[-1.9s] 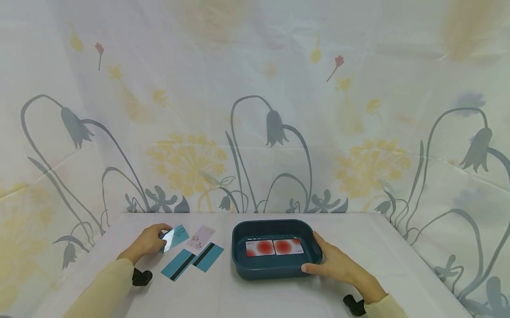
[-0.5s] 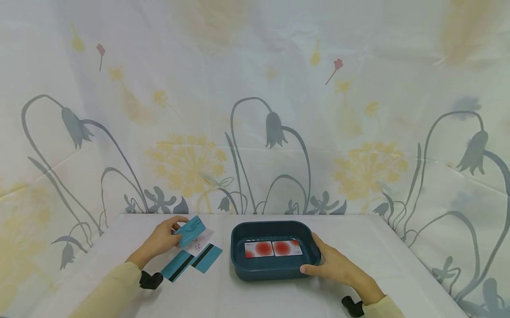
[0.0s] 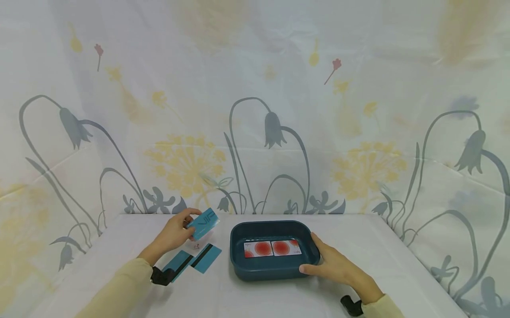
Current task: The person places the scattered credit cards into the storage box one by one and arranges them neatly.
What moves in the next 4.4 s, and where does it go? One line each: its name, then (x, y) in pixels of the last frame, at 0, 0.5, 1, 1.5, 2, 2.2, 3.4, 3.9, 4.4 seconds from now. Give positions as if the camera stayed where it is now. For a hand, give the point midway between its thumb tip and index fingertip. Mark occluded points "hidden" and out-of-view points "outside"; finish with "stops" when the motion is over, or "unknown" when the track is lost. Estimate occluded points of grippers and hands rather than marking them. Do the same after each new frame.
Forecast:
teal VIP card: (203, 223) (219, 221) (238, 225) (256, 231) (268, 237) (272, 240) (288, 255) (289, 256) (291, 258)
left hand: (201, 220) (215, 217) (234, 221) (252, 227) (264, 233) (269, 235) (285, 248) (285, 251) (287, 254)

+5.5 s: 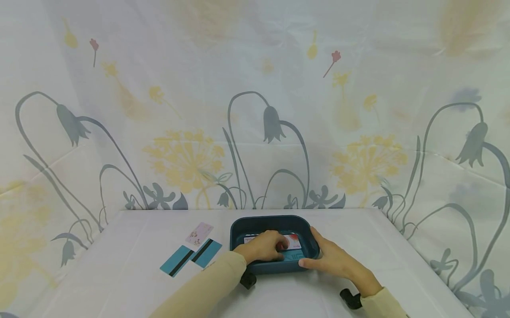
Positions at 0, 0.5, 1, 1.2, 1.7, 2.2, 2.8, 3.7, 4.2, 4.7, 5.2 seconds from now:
left hand: (288, 252) (287, 246) (281, 241) (274, 239) (253, 240) (230, 242) (210, 252) (188, 254) (184, 260) (181, 261) (179, 261)

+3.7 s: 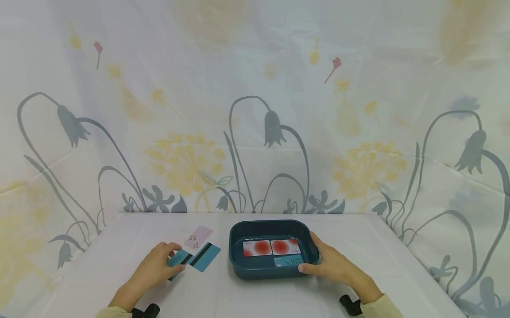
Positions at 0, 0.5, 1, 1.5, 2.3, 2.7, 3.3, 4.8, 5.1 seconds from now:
left hand: (187, 258) (182, 264) (179, 265) (177, 265) (175, 266) (175, 264) (175, 262) (170, 259) (172, 255)

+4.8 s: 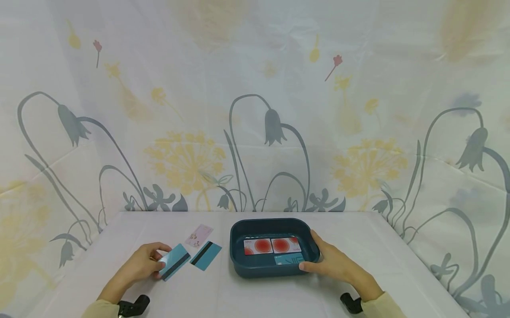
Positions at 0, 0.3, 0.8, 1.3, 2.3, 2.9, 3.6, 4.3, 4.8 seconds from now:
teal card with black stripe: (175, 262) (174, 258) (192, 248) (209, 235) (242, 235) (256, 244) (259, 251) stops
left hand: (171, 258) (173, 254) (190, 243) (207, 231) (241, 230) (255, 237) (263, 245) (259, 246) (257, 248)

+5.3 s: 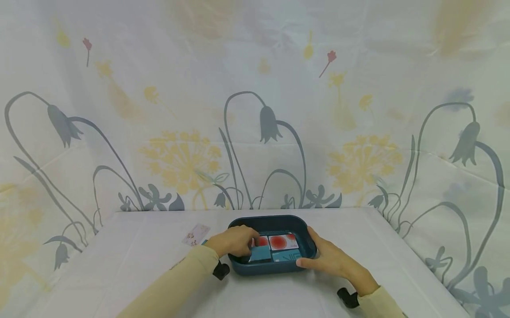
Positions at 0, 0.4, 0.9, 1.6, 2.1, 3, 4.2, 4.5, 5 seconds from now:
left hand: (256, 249) (257, 251) (258, 250) (259, 247) (253, 240) (219, 236) (201, 236) (200, 237) (197, 236)

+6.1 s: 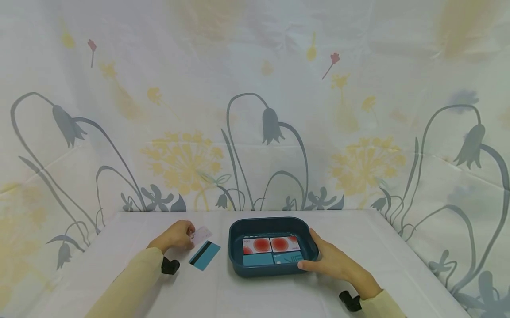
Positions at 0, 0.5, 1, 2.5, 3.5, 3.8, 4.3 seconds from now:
pale pink card: (201, 235) (201, 235) (202, 236) (201, 237) (211, 222) (225, 223) (242, 224)
left hand: (197, 239) (196, 238) (196, 239) (200, 239) (213, 223) (225, 224) (242, 225)

